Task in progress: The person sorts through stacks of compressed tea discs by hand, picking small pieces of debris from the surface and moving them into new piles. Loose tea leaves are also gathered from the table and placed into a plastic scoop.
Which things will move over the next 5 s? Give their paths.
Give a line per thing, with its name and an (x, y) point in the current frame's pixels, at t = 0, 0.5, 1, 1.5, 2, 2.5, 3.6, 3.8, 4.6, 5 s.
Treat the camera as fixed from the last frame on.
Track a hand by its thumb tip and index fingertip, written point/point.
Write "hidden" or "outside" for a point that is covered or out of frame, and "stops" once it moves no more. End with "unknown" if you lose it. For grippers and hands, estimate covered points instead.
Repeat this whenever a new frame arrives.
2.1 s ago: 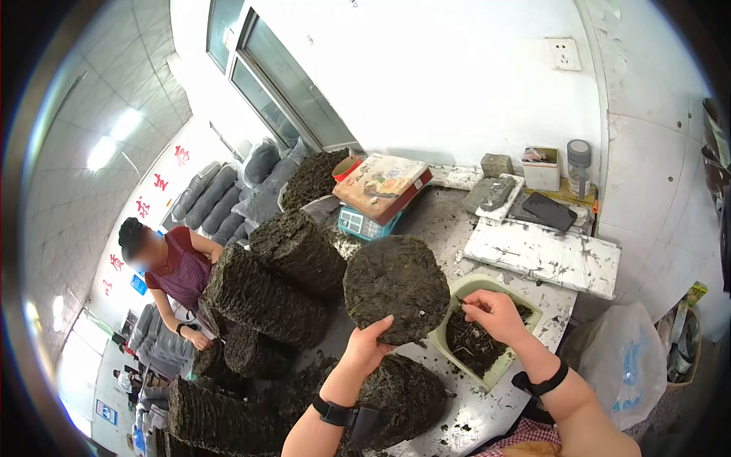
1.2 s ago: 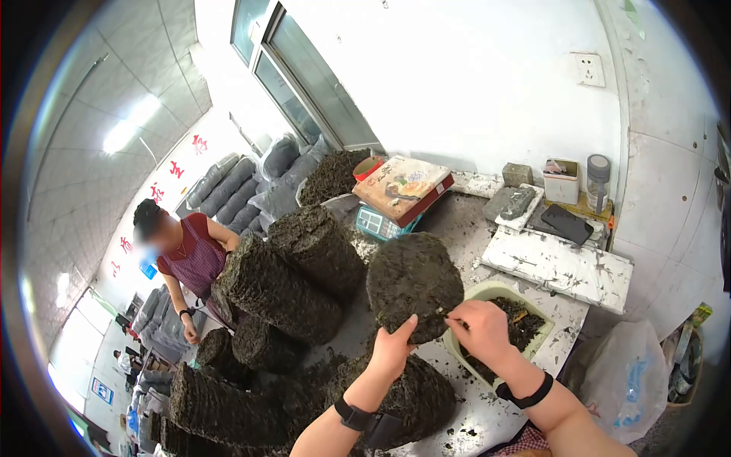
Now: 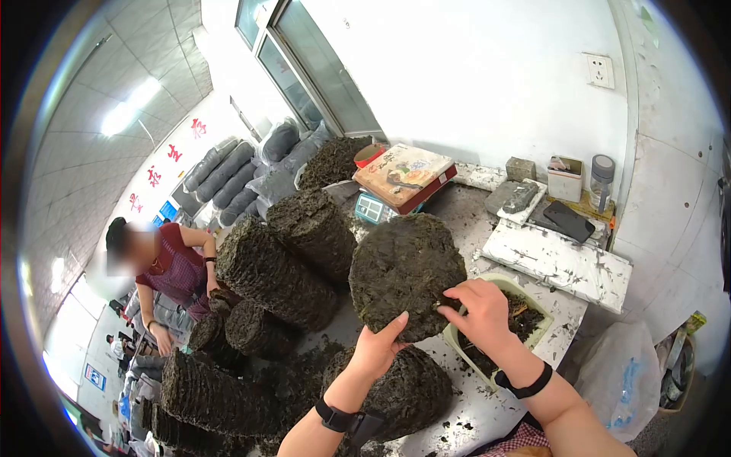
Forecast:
dark round compressed tea disc: (408, 276) (402, 280) (415, 285) (418, 300) (426, 283) (414, 281) (347, 441) stops
dark round compressed tea disc: (391, 387) (391, 387) (391, 387) (391, 387) (391, 387) (391, 387) (391, 387) (389, 391) (296, 380) (296, 399)
left hand: (402, 313)/(401, 300) (391, 313)/(391, 301) (393, 319)/(389, 306) (359, 336)/(385, 317) (360, 324)/(362, 312) (337, 332)/(340, 318) outside outside (262, 424)/(267, 413) (267, 440)/(272, 430)
right hand: (446, 305)/(453, 297) (487, 294)/(494, 280) (455, 307)/(443, 293) (462, 290)/(442, 287) (453, 306)/(453, 283) (455, 310)/(460, 282) (395, 386)/(398, 355) (396, 390)/(395, 359) (396, 382)/(395, 356) (402, 381)/(400, 353)

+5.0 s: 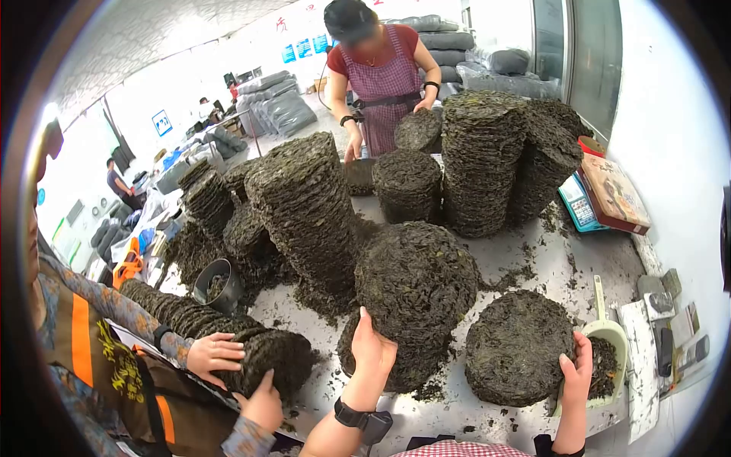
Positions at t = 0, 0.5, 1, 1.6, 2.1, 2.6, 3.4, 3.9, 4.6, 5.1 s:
dark round compressed tea disc: (416, 284) (431, 303) (392, 337) (395, 346) stops
dark round compressed tea disc: (521, 346) (521, 346) (521, 346) (523, 337) (415, 278) (421, 297) (569, 305) (565, 315) (571, 310) (555, 302)
left hand: (363, 309)/(375, 301) (371, 319)/(384, 318) (344, 347)/(337, 335) (480, 376)/(497, 355) (370, 317)/(380, 320) (370, 328)/(382, 329) (556, 322)/(554, 314) (556, 323)/(552, 316) (537, 329)/(559, 323) (512, 315)/(508, 284)
right hand: (562, 360)/(575, 334) (566, 361)/(577, 335) (569, 358)/(577, 338) (564, 366)/(572, 341) (559, 369)/(566, 342) (559, 369)/(566, 343) (601, 342)/(612, 332) (628, 347)/(629, 346) (626, 334)/(616, 318) (601, 343)/(607, 320)

